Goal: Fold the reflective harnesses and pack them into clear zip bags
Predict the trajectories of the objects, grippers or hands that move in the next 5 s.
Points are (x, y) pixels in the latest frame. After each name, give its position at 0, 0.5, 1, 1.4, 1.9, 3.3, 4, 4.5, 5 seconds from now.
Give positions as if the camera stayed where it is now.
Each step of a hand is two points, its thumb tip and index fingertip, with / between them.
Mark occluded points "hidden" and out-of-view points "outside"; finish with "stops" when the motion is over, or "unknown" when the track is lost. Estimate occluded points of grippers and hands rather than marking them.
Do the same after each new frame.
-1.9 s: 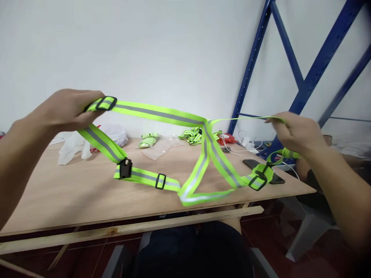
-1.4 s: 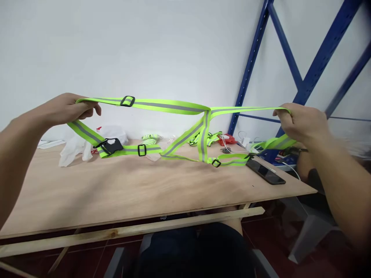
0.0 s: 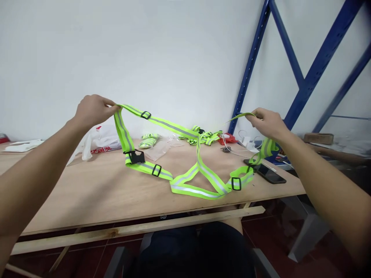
neon green reflective harness: (199, 164) (176, 163) (186, 160) (187, 162) (187, 166) (175, 139) (186, 135) (185, 148) (172, 157)
left hand: (120, 109)/(117, 110) (163, 81)/(166, 79) (203, 118)/(206, 112) (198, 114)/(195, 118) (211, 143)/(201, 151) (142, 91)/(140, 91) (106, 100)/(106, 99) (106, 135)/(103, 136) unknown
right hand: (246, 117)/(250, 120) (214, 140)/(218, 140) (202, 136)/(192, 140) (201, 137)/(194, 137) (200, 130)/(198, 129) (234, 107)/(232, 106) (254, 114)/(253, 115) (247, 118)/(249, 123) (220, 144)/(222, 145)

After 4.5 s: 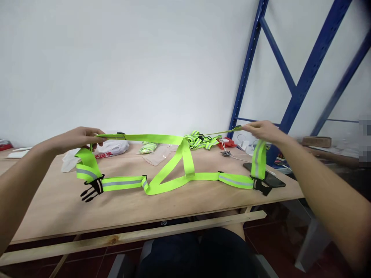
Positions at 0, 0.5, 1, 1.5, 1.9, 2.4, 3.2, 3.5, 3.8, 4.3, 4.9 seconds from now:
neon green reflective harness: (184, 152) (172, 161) (174, 163) (174, 163) (173, 164) stops
right hand: (243, 124)/(245, 128) (219, 149)/(221, 149) (195, 188)/(192, 176) (205, 194)/(203, 184) (208, 193)/(205, 184) stops

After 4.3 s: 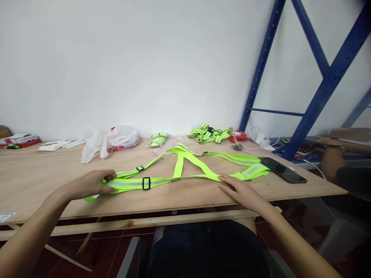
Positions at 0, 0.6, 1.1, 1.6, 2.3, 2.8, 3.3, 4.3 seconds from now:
neon green reflective harness: (181, 158) (181, 158) (181, 167) stops
left hand: (114, 188)/(113, 185) (117, 179)/(113, 184) (106, 195)/(106, 192) (109, 182)/(112, 182) (102, 176)/(100, 175) (110, 174)/(101, 182) (98, 178)/(99, 171) (100, 180)/(96, 180)

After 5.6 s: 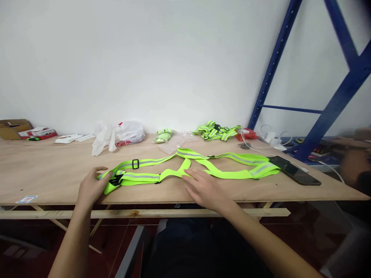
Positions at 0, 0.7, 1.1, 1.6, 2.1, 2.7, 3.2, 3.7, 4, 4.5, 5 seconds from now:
neon green reflective harness: (187, 162) (192, 164) (192, 165) (194, 166) (195, 168) (194, 167) stops
left hand: (112, 171)/(108, 171) (106, 170)/(103, 164) (107, 167)/(103, 162) (103, 154)/(103, 151) (109, 163)/(107, 161) (111, 169)/(105, 184) (128, 179)/(128, 181) (128, 180)/(131, 179) unknown
right hand: (189, 186)/(183, 178) (163, 194)/(160, 182) (165, 193)/(162, 182) (166, 193)/(163, 184) (170, 193)/(167, 185) (118, 195)/(127, 181) (139, 174)/(139, 178) (148, 188)/(151, 186) (153, 184)/(153, 186) (156, 182)/(156, 185) (156, 183)/(156, 186)

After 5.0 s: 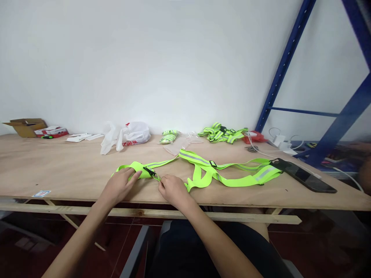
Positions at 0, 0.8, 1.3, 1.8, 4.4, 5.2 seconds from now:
neon green reflective harness: (198, 168) (198, 168) (191, 167) (192, 168) (179, 164) (183, 165)
left hand: (138, 171)/(133, 181) (141, 166)/(136, 164) unknown
right hand: (161, 183)/(162, 186) (159, 184)/(160, 184) (168, 183)/(167, 187) (163, 188)/(161, 182) (259, 188)/(252, 178) (273, 188)/(271, 180)

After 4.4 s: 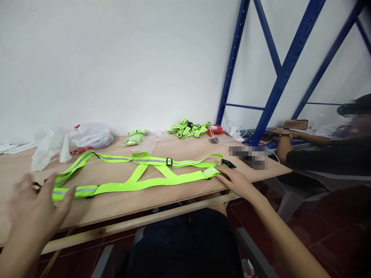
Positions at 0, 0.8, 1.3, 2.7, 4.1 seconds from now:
neon green reflective harness: (143, 166) (151, 166) (154, 166) (165, 157) (168, 156)
left hand: (79, 184)/(71, 165) (203, 202)/(199, 177) (208, 210)/(206, 185) (180, 196)/(182, 176) (137, 146)/(141, 142)
right hand: (218, 175)/(213, 167) (228, 172)/(227, 166) (226, 171)/(223, 166) (188, 147)/(185, 141) (199, 141)/(199, 145)

